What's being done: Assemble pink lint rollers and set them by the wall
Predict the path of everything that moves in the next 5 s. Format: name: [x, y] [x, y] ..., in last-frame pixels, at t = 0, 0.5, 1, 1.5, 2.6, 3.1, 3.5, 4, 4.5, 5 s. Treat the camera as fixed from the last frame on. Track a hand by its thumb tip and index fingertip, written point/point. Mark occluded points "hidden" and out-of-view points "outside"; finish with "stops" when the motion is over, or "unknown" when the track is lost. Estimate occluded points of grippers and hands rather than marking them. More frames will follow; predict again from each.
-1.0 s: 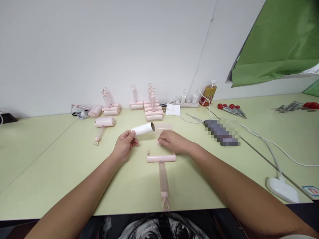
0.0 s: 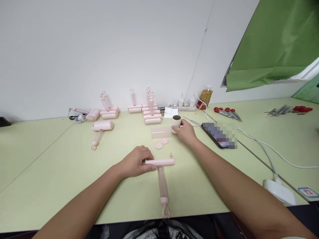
pink roller frame: [160, 162] [158, 162] [158, 161] [148, 138] [146, 153] [128, 140] [137, 145] [154, 141] [164, 135] [161, 137]
clear pink roller handle: [162, 182] [162, 182] [162, 182] [159, 150] [155, 151] [159, 147] [154, 152] [145, 183] [153, 158] [154, 153]
pink handle cap with loop: [165, 207] [165, 207] [165, 207] [171, 163] hidden hidden hidden hidden hidden hidden
left hand: [157, 168]/[153, 165] [154, 167]/[149, 165] [154, 167]/[149, 165] [147, 147]/[143, 150] [147, 153]/[148, 152] [132, 141]/[134, 139] [141, 142]/[140, 143] [150, 140]/[146, 144] [162, 134]/[160, 133] [159, 136]/[157, 136]
right hand: [174, 126]/[177, 125] [172, 126]/[172, 122] [158, 145]/[160, 152] [159, 131]/[157, 133] [156, 160]/[153, 160] [163, 152]/[165, 152] [155, 157]/[159, 158] [148, 186]/[150, 180] [153, 162]/[154, 157] [154, 157]/[155, 153]

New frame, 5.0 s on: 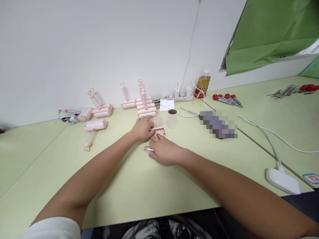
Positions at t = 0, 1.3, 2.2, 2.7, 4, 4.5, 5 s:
clear pink roller handle: [150, 149] [146, 149] [130, 140] [139, 151] [127, 148] [148, 140] [170, 124]
pink handle cap with loop: hidden hidden [148, 142] hidden hidden hidden [163, 149]
left hand: [155, 131]/[152, 130] [155, 130]/[156, 132] [123, 141]/[126, 138] [143, 154]/[142, 154] [123, 132]/[121, 137] [140, 143]/[143, 145] [145, 150]/[146, 152]
right hand: [149, 153]/[151, 149] [147, 154]/[146, 144] [143, 144]/[150, 149] [140, 148]/[148, 157] [164, 148]/[169, 146] [146, 145]/[146, 137] [170, 129]/[174, 130]

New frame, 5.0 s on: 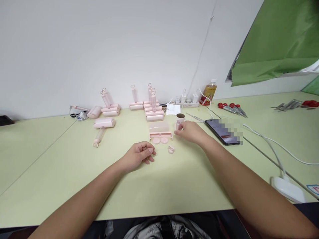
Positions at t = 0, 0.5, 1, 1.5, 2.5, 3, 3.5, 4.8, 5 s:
pink handle cap with loop: [171, 150] [171, 150] [171, 150] [171, 149] [178, 116] stops
pink roller frame: [104, 125] [104, 125] [104, 125] [104, 125] [104, 125] [104, 125] [105, 114] [140, 152] [140, 151]
clear pink roller handle: [99, 136] [99, 136] [99, 136] [99, 136] [99, 136] [101, 131] [102, 126] [128, 167] [128, 165]
translucent pink roller cover: [105, 121] [105, 121] [105, 121] [105, 121] [105, 121] [104, 121] [106, 111] [146, 143] [146, 142]
left hand: [154, 149]/[153, 152] [156, 152]/[154, 155] [155, 152]/[154, 155] [155, 152]/[154, 155] [156, 154]/[155, 156] [108, 131]/[102, 128] [106, 127]/[106, 129] [96, 112]/[90, 114] [98, 115]/[82, 114]
right hand: [177, 132]/[180, 134] [176, 128]/[178, 129] [177, 132]/[182, 134] [172, 147]/[176, 146] [179, 115]/[178, 115] [181, 115]/[183, 110] [183, 116]/[181, 116] [153, 158]/[142, 155] [153, 157]/[142, 155]

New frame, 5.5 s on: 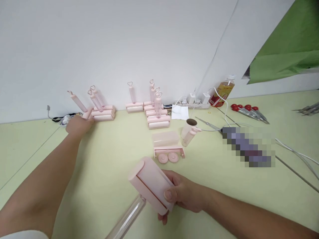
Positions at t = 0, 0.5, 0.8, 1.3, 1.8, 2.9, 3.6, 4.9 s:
pink roller frame: [148, 195] [149, 196] [149, 196] [150, 200] [157, 198] [88, 176] [172, 207] [161, 200]
clear pink roller handle: [128, 220] [125, 222] [126, 220] [125, 227] [130, 203] hidden outside outside
translucent pink roller cover: [156, 179] [157, 179] [157, 180] [157, 181] [163, 175] hidden [134, 150] [134, 150]
white adhesive paper roll: hidden hidden hidden hidden hidden [107, 142] [167, 174] [159, 172]
assembled pink lint roller: [87, 116] [99, 124] [102, 121] [105, 120] [101, 120] stops
left hand: [96, 118]/[82, 120] [109, 126]/[104, 130] [108, 124]/[103, 127] [109, 124]/[103, 123] [144, 156]/[142, 173] [102, 146]/[109, 168] [157, 178]/[148, 167] [154, 172]/[139, 175]
right hand: [167, 200]/[148, 187] [168, 196]/[148, 187] [169, 199]/[148, 188] [170, 198]/[148, 188] [165, 192]/[154, 168] [137, 142]/[132, 135] [172, 186]/[160, 173] [158, 177]/[155, 169]

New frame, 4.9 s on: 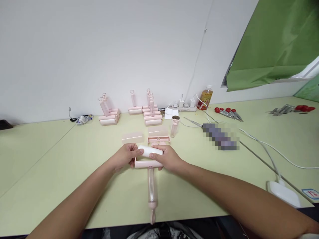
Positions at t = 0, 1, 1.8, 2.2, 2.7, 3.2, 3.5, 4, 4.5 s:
white adhesive paper roll: [150, 152] [148, 148] [146, 151] [146, 148] [147, 148] [147, 147] [147, 145] [142, 134] [147, 140]
round pink end cap: hidden hidden [158, 154] [159, 149] [161, 150] [160, 147] [160, 143] [166, 144] [163, 149]
round pink end cap: hidden hidden hidden hidden hidden hidden hidden [132, 147] [137, 154]
left hand: [145, 150]/[135, 154] [141, 146]/[138, 144] [140, 144]/[137, 147] [139, 141]/[136, 146] [140, 143]/[136, 146] [140, 142]/[135, 145] [140, 142]/[136, 145] [136, 138]/[135, 141] [141, 144]/[136, 148]
right hand: [148, 155]/[148, 152] [157, 152]/[150, 143] [158, 146]/[152, 142] [156, 146]/[151, 142] [157, 148]/[153, 144] [159, 144]/[155, 142] [157, 141]/[155, 138] [160, 138]/[162, 139] [156, 148]/[153, 137]

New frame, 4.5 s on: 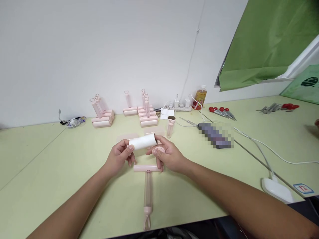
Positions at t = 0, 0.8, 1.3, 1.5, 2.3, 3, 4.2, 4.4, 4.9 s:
pink roller frame: [148, 168] [148, 168] [148, 168] [148, 168] [148, 168] [146, 169] [147, 157] [146, 159] [153, 158]
clear pink roller handle: [148, 191] [148, 191] [148, 191] [148, 191] [148, 191] [148, 191] [137, 159] [136, 161] [128, 150]
white adhesive paper roll: [143, 142] [153, 134] [150, 136] [147, 139] [149, 140] [95, 131] [109, 137] stops
round pink end cap: [159, 151] [160, 148] [154, 151] [151, 152] [135, 155] [134, 156] hidden hidden hidden
left hand: [136, 147]/[131, 151] [131, 155]/[134, 148] [153, 165]/[158, 161] [150, 163]/[154, 159] [133, 152]/[135, 154] [92, 127]/[85, 126] [142, 161]/[145, 158] [142, 163]/[144, 162] [136, 153]/[128, 154]
right hand: [152, 151]/[149, 139] [155, 146]/[151, 138] [150, 149]/[146, 139] [149, 153]/[142, 143] [153, 149]/[150, 144] [150, 163]/[143, 154] [150, 155]/[150, 153] [149, 162]/[143, 158] [152, 153]/[148, 148]

